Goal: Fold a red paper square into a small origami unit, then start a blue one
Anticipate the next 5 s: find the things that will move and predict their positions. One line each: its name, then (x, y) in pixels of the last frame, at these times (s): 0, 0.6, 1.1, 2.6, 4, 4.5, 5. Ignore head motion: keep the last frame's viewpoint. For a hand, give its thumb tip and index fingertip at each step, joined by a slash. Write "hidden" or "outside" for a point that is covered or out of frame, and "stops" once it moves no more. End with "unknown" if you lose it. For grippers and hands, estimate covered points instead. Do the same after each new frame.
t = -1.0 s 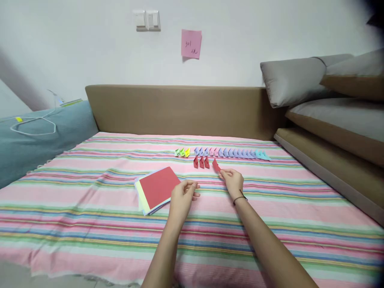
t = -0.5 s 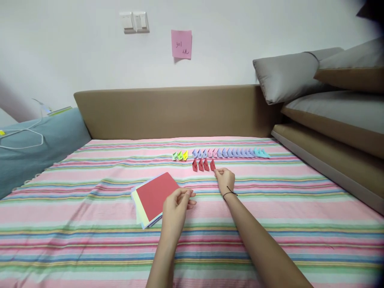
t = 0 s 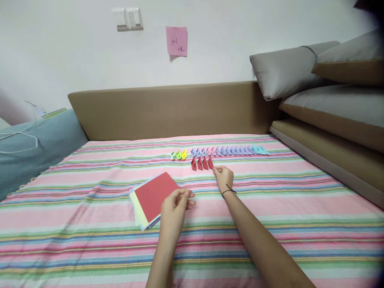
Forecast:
red paper square: (155, 194) (155, 194) (155, 194) (155, 194) (208, 210) (213, 210) (213, 210)
bunch of red paper sheets: hidden hidden hidden hidden (156, 197) (159, 197) (142, 195)
left hand: (190, 191)/(192, 193) (191, 192)/(192, 195) (183, 195)/(186, 198) (153, 222)/(158, 207) (153, 212)/(155, 213) (164, 215)/(156, 210) (149, 206)/(155, 203)
right hand: (213, 166)/(214, 170) (213, 168)/(214, 170) (214, 168)/(214, 171) (179, 184)/(184, 190) (222, 196)/(219, 191) (176, 189)/(177, 194) (167, 181)/(164, 186)

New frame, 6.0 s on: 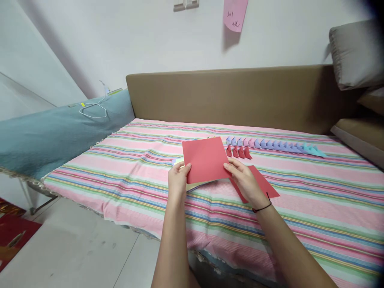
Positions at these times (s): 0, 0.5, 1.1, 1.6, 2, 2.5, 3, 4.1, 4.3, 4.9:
bunch of red paper sheets: (206, 160) (214, 162) (218, 164) (216, 166) (217, 164) (198, 155) (166, 156) (183, 177) (184, 178) (188, 175)
light blue paper square: hidden hidden hidden hidden hidden hidden hidden hidden (210, 179) (205, 164)
left hand: (194, 162)/(192, 161) (202, 162)/(201, 167) (201, 162)/(198, 158) (200, 164)/(199, 166) (205, 163)/(200, 156) (192, 166)/(187, 157) (163, 167)/(163, 164) (176, 174)/(171, 174) (177, 177)/(169, 174) (177, 173)/(173, 172)
right hand: (224, 165)/(220, 160) (224, 162)/(222, 157) (230, 161)/(229, 157) (230, 162)/(229, 157) (226, 165)/(226, 156) (204, 156)/(207, 143) (200, 191)/(194, 171) (211, 172)/(216, 174) (214, 178)/(220, 184) (215, 156)/(208, 151)

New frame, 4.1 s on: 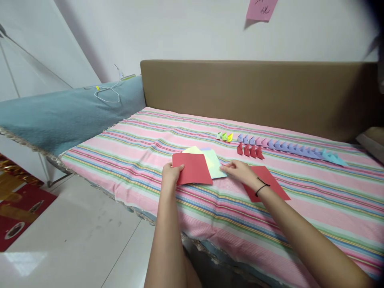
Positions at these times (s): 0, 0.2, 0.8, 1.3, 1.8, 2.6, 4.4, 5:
red paper square: (267, 184) (267, 184) (267, 184) (267, 184) (267, 184) (267, 184) (209, 167) (206, 166)
bunch of red paper sheets: (192, 169) (193, 169) (197, 167) (204, 164) (201, 162) (208, 164) hidden hidden
stack of colored paper: (207, 162) (207, 162) (207, 162) (207, 162) (207, 162) (215, 178) (215, 173) (211, 174)
light blue paper square: hidden (221, 174) (221, 157) (268, 149) (308, 197) (314, 202) stops
left hand: (186, 165)/(181, 164) (186, 168)/(179, 164) (187, 164)/(182, 162) (192, 163)/(188, 159) (188, 162)/(185, 156) (198, 165)/(184, 152) (190, 153)/(192, 153) (197, 161)/(193, 156)
right hand: (221, 167)/(226, 169) (224, 173)/(229, 179) (230, 150)/(222, 145) (303, 140)/(294, 133) (331, 189)/(321, 186) (228, 161)/(225, 156) (221, 166)/(223, 156) (210, 158)/(210, 157)

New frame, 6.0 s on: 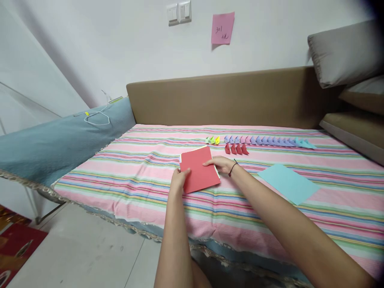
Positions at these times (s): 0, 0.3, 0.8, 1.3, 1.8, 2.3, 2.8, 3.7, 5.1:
red paper square: (199, 169) (196, 159) (197, 166) (198, 166) (207, 163) (208, 162) (197, 165) (197, 165) (198, 160)
stack of colored paper: (199, 170) (195, 157) (196, 161) (198, 162) (201, 159) (201, 159) (197, 161) (198, 167) (198, 162)
left hand: (193, 168)/(188, 167) (188, 160)/(182, 156) (191, 164)/(183, 156) (193, 162)/(176, 148) (206, 164)/(206, 145) (205, 163)/(213, 147) (189, 167)/(185, 161) (177, 157)/(189, 158) (202, 167)/(204, 163)
right hand: (201, 163)/(201, 162) (204, 157)/(204, 147) (201, 165)/(201, 156) (201, 165)/(203, 151) (202, 166)/(206, 147) (202, 167)/(203, 150) (202, 165)/(204, 153) (205, 148)/(199, 156) (254, 167)/(250, 157)

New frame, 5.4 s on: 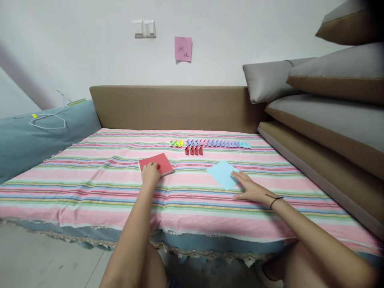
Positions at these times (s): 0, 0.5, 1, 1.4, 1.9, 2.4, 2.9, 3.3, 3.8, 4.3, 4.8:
light blue paper square: (224, 174) (229, 172) (237, 166) (231, 170) (231, 176) (234, 179) (241, 180) stops
left hand: (159, 170)/(161, 166) (195, 176)/(194, 172) (227, 163)/(230, 163) (231, 172)/(224, 168) (230, 171)/(226, 174) (234, 175)/(230, 180) (244, 181)/(239, 183) stops
right hand: (233, 197)/(231, 175) (234, 180)/(233, 182) (240, 178)/(236, 175) (237, 179)/(237, 178) (236, 181)/(238, 183) (237, 182)/(238, 183) (247, 175)/(247, 178) (247, 175)/(245, 178) stops

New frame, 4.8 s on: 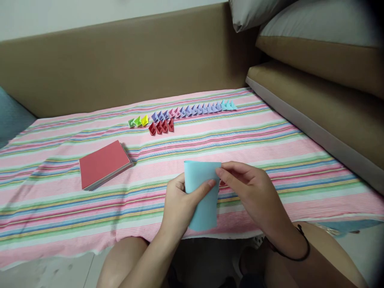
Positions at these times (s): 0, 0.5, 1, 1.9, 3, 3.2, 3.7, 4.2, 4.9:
red paper square: (104, 164) (104, 164) (104, 164) (104, 164) (104, 164) (104, 164) (104, 164) (104, 164) (114, 142)
light blue paper square: (202, 195) (203, 196) (203, 196) (203, 196) (210, 211) (212, 212) (212, 210) (212, 201) (213, 200)
left hand: (215, 181)/(210, 179) (218, 180)/(212, 182) (215, 182)/(210, 182) (215, 182)/(211, 182) (195, 174)/(190, 178) (193, 171)/(191, 178) (193, 172)/(187, 169) (174, 158)/(177, 153) (85, 151)/(87, 148)

